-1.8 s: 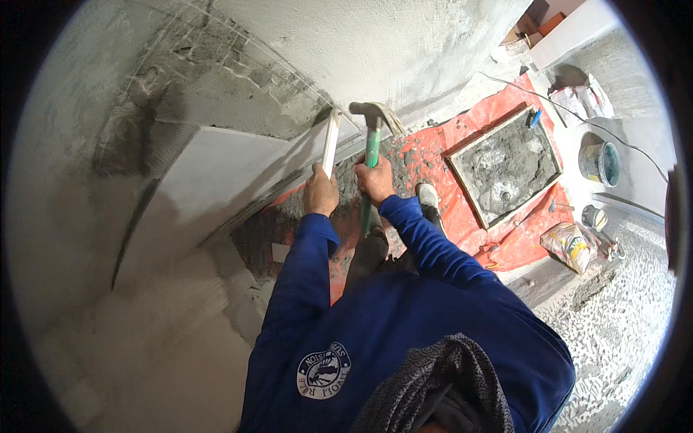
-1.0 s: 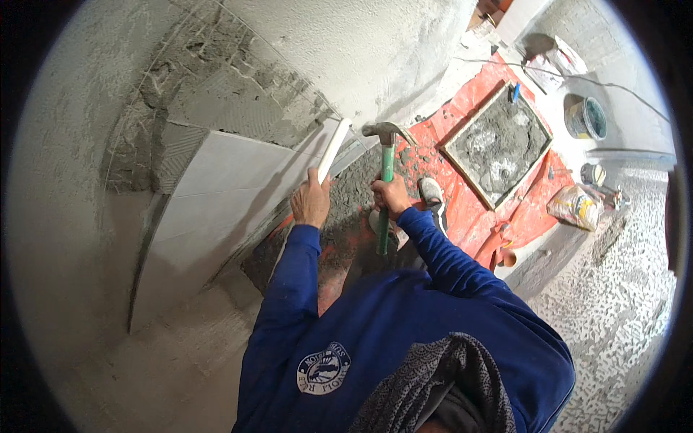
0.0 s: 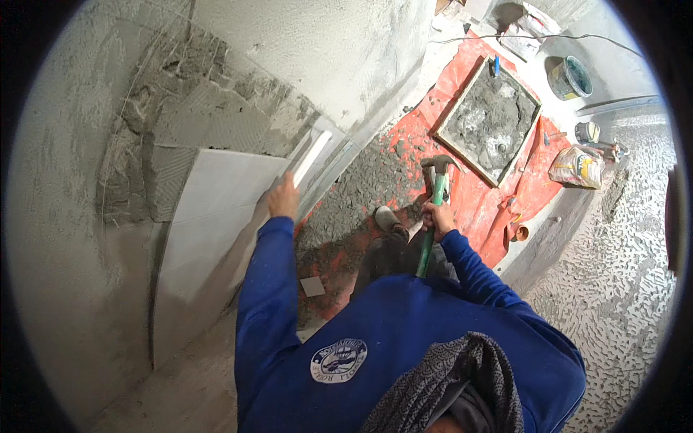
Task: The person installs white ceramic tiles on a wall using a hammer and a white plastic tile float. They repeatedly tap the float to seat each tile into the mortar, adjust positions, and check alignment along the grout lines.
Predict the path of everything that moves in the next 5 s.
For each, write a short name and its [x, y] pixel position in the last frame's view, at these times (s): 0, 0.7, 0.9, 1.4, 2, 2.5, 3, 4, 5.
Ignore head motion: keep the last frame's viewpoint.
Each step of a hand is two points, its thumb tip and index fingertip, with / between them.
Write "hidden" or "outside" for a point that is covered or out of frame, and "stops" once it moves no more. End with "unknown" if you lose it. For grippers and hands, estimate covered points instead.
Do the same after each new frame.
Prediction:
green-handled claw hammer: [436, 202] [457, 213] [470, 212] [479, 208] [485, 212] [478, 212] [478, 214] [390, 170] [343, 161]
white plastic pipe: [288, 188] [298, 178] [293, 182] [303, 175] [302, 174] [296, 179] [277, 206] [248, 200] [220, 165]
left hand: [293, 191]/[286, 180] [302, 181]/[294, 171] [300, 180]/[292, 170] [311, 176]/[304, 168] [309, 175]/[302, 167] [303, 179]/[296, 172] [286, 206]/[277, 191] [261, 188]/[250, 188] [267, 152]/[247, 153]
right hand: [423, 207]/[426, 206] [445, 219]/[446, 222] [457, 215]/[459, 218] [465, 213]/[469, 214] [470, 216]/[474, 218] [465, 217]/[468, 218] [465, 217]/[469, 219] [383, 165]/[378, 174] [335, 138]/[330, 161]

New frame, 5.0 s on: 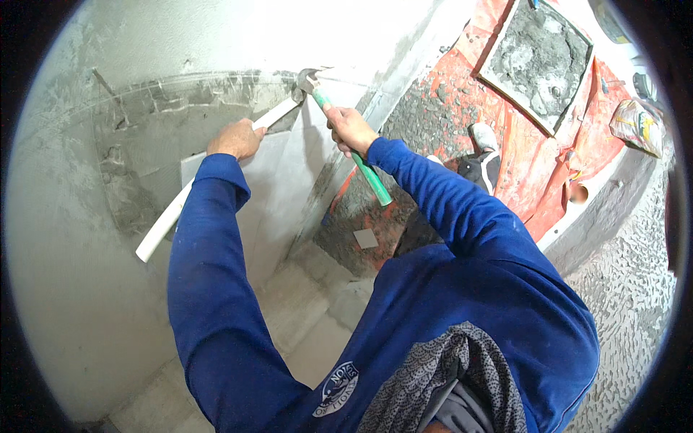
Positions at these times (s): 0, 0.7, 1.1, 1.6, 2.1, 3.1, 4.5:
green-handled claw hammer: [340, 128] [340, 138] [433, 180] [475, 163] [448, 135] [456, 123] [456, 123]
white plastic pipe: [222, 155] [224, 150] [290, 199] [407, 234] [423, 206] [392, 167] [393, 168]
left hand: [263, 132]/[248, 136] [264, 126]/[251, 129] [296, 185]/[287, 186] [412, 223]/[405, 222] [426, 198]/[421, 198] [397, 164]/[395, 165] [398, 164]/[397, 165]
right hand: [326, 105]/[331, 128] [325, 113]/[330, 136] [415, 183]/[419, 180] [471, 168]/[475, 163] [452, 138]/[451, 134] [409, 85]/[409, 83] [373, 83]/[374, 86]

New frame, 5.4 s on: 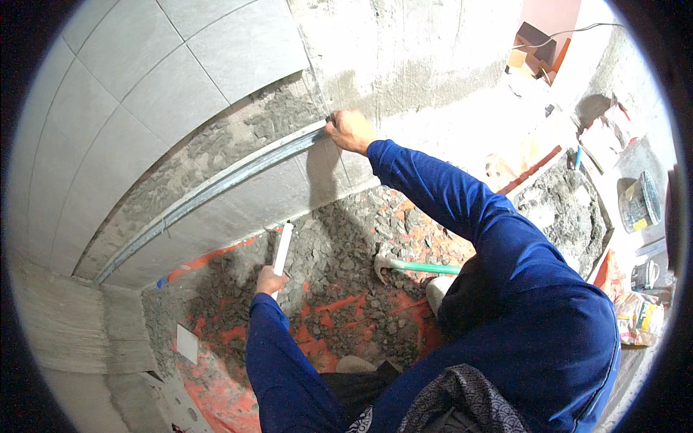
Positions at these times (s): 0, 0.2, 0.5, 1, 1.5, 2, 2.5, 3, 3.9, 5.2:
white plastic pipe: [274, 279] [275, 278] [277, 277] [278, 276] [278, 273] [275, 272] [274, 277] [274, 279] [280, 313] [336, 341]
left hand: [286, 280]/[283, 279] [286, 281]/[282, 280] [288, 279]/[285, 279] [289, 277]/[285, 276] [290, 275]/[285, 272] [286, 274]/[282, 272] [285, 280]/[282, 278] [285, 280]/[283, 278] [298, 315]/[297, 307] [350, 346]/[347, 334]
right hand: [325, 126]/[334, 127] [325, 129]/[334, 129] [327, 123]/[334, 127] [329, 123]/[334, 128] [328, 127]/[340, 119] [328, 105]/[329, 90] [333, 121]/[331, 110] [332, 121]/[330, 107] [317, 144]/[318, 119] [322, 152]/[321, 126]

